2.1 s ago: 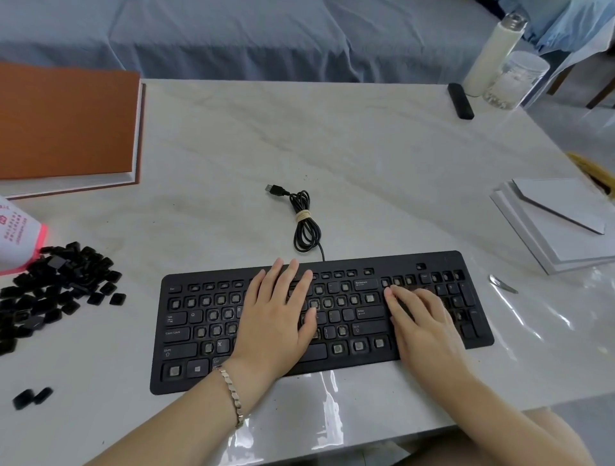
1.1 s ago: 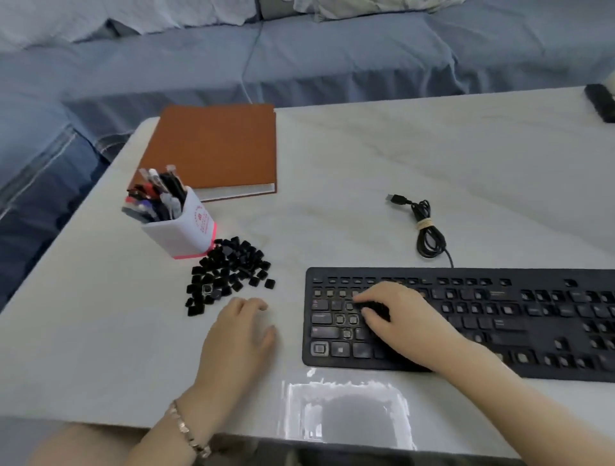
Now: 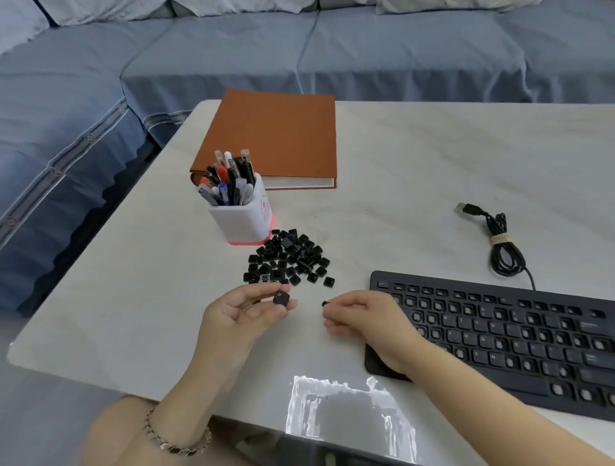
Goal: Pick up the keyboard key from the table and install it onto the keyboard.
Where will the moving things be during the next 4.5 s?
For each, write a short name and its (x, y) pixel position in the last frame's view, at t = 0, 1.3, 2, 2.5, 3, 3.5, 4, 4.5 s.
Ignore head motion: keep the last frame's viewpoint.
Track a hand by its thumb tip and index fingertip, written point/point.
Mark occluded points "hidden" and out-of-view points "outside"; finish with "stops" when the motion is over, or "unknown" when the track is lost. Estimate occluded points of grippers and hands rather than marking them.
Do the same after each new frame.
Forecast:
black keycap: (281, 298) (516, 354) (560, 373) (562, 337) (558, 337) (557, 336) (556, 336) hidden
black keycap: (325, 304) (568, 370) hidden hidden hidden hidden hidden hidden
left hand: (290, 313)/(284, 288) (500, 365)/(503, 347) (536, 384)/(541, 365) (501, 349)/(503, 330) (505, 351)/(509, 330) (504, 351)/(511, 329) (502, 353)/(519, 330) (528, 355)/(527, 344)
right hand: (321, 312)/(323, 312) (554, 358)/(558, 372) (532, 379)/(534, 367) (548, 343)/(544, 329) (545, 334)/(537, 320) (546, 356)/(549, 340) (542, 331)/(539, 319) (605, 341)/(581, 324)

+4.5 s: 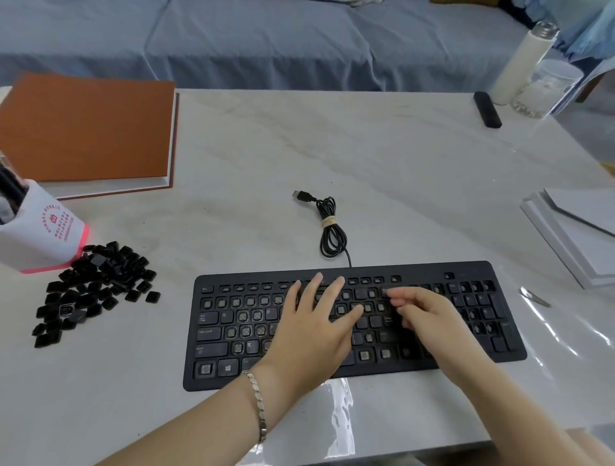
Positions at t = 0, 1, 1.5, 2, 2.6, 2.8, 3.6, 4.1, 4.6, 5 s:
black keycap: hidden (362, 303) (342, 306) (316, 290) (268, 284) (268, 284) hidden hidden hidden hidden
black keycap: (144, 286) (144, 286) (144, 286) (144, 286) (144, 286) (144, 286) (144, 286) (144, 286) (127, 314) (112, 338)
left hand: (341, 330)/(348, 318) (273, 318)/(273, 283) (271, 321)/(272, 291) (254, 335)/(252, 297) (248, 335)/(248, 297) (247, 334)/(247, 294) (262, 314)/(268, 285) (257, 308)/(263, 297) (145, 317)/(146, 314) (125, 340)/(123, 336)
right hand: (399, 303)/(380, 292) (343, 316)/(347, 290) (328, 314)/(324, 292) (309, 297)/(307, 286) (261, 288)/(261, 279) (262, 288)/(263, 280) (310, 278)/(304, 263) (316, 284)/(312, 270) (268, 286)/(261, 278) (168, 299)/(154, 293)

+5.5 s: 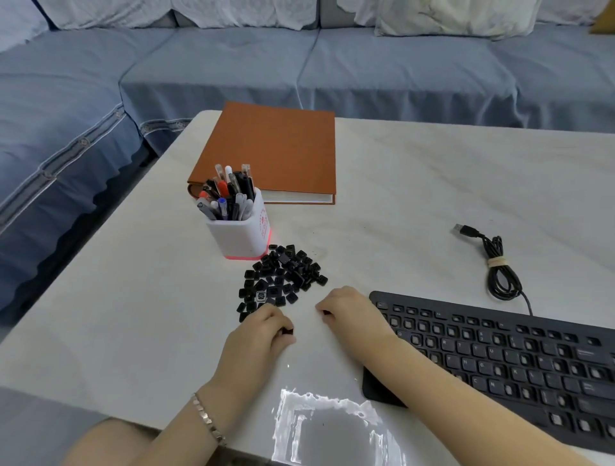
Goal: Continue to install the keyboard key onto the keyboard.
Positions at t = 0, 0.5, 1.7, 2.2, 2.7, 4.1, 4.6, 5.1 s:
black keycap: (326, 312) (389, 300) (523, 374) outside outside outside outside hidden
black keycap: (286, 331) hidden (459, 354) (532, 378) (530, 388) (529, 386) (532, 386) (548, 390)
left hand: (294, 333)/(292, 328) (312, 305)/(320, 295) (450, 363)/(465, 342) (523, 389)/(543, 377) (518, 396)/(542, 388) (522, 394)/(537, 384) (523, 395)/(540, 385) (540, 400)/(551, 390)
right hand: (328, 307)/(324, 311) (406, 293)/(384, 289) (520, 384)/(522, 364) outside outside outside outside outside

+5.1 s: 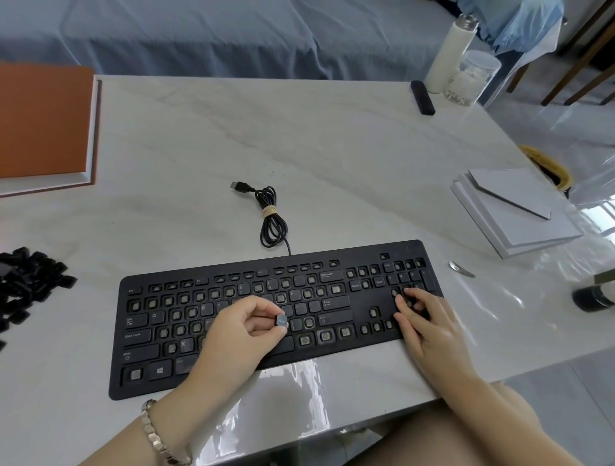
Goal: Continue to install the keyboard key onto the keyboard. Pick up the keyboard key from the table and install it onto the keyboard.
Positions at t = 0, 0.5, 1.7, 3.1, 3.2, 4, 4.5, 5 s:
black keycap: (282, 321) (313, 304) (365, 268) hidden hidden hidden hidden hidden
black keycap: (18, 316) (18, 316) (18, 316) (18, 316) (18, 316) (45, 326) (60, 332) (28, 316)
left hand: (284, 330)/(285, 320) (319, 314)/(314, 298) (274, 295)/(267, 273) (250, 303)/(254, 258) (191, 317)/(198, 272) outside outside outside
right hand: (400, 306)/(396, 296) (323, 295)/(318, 289) (364, 273)/(357, 264) (321, 287)/(315, 282) (252, 287)/(242, 279) (38, 308)/(15, 310) (60, 329)/(58, 325) (50, 309)/(14, 309)

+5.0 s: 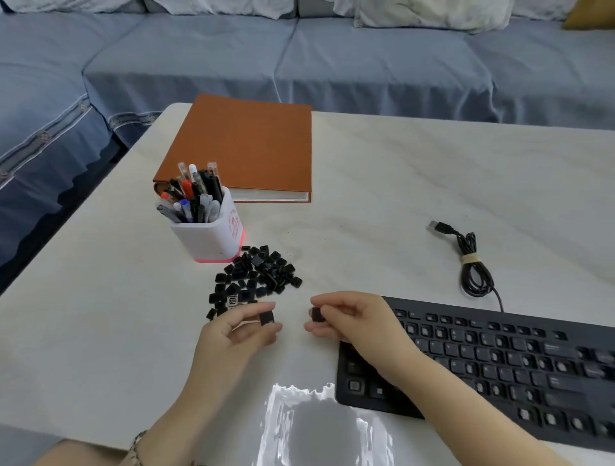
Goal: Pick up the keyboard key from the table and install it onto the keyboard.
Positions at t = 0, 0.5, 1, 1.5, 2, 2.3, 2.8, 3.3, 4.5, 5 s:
black keycap: (266, 317) (343, 336) (389, 353) (403, 363) (399, 363) (400, 365) (399, 364) (400, 363) (440, 335) (453, 334)
black keycap: (317, 314) (437, 338) (498, 383) (533, 376) (483, 373) (478, 372) (478, 375) (478, 375) hidden hidden
left hand: (281, 326)/(279, 304) (348, 340)/(354, 323) (385, 357)/(393, 343) (393, 368)/(405, 355) (392, 367)/(402, 355) (392, 367)/(403, 355) (393, 367)/(402, 355) (392, 366)/(402, 354) (435, 338)/(440, 326) (448, 332)/(453, 324)
right hand: (322, 310)/(311, 306) (411, 350)/(414, 322) (466, 385)/(485, 382) (515, 379)/(519, 364) (472, 380)/(468, 365) (474, 381)/(468, 368) (476, 382)/(473, 374) (474, 380)/(469, 372) (500, 320)/(499, 305) (506, 322)/(502, 309)

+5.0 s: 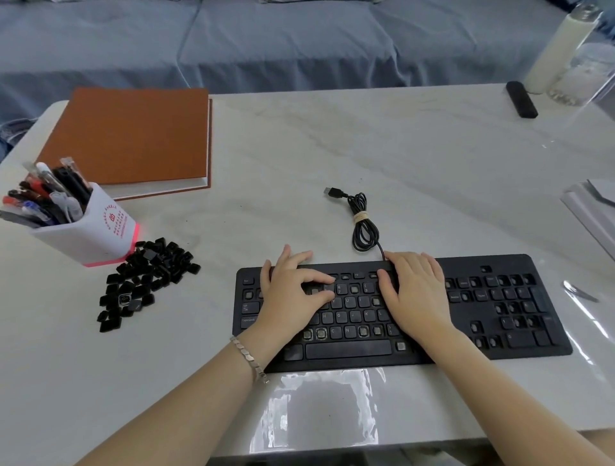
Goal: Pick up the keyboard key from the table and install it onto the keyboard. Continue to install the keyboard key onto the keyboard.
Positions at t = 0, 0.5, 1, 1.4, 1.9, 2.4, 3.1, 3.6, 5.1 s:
black keycap: hidden hidden hidden hidden hidden hidden hidden (135, 319) (256, 318)
left hand: (334, 288)/(337, 279) (330, 289)/(332, 274) (330, 291)/(334, 278) (332, 292)/(334, 282) (325, 297)/(323, 284) (289, 292)/(297, 290) (131, 314)/(137, 305) (145, 320)/(136, 315) (250, 308)/(266, 303)
right hand: (383, 268)/(386, 258) (382, 268)/(387, 257) (383, 267)/(388, 258) (383, 268)/(387, 258) (382, 268)/(386, 259) (367, 270)/(366, 246) (162, 293)/(152, 284) (169, 298)/(170, 299) (311, 325)/(300, 308)

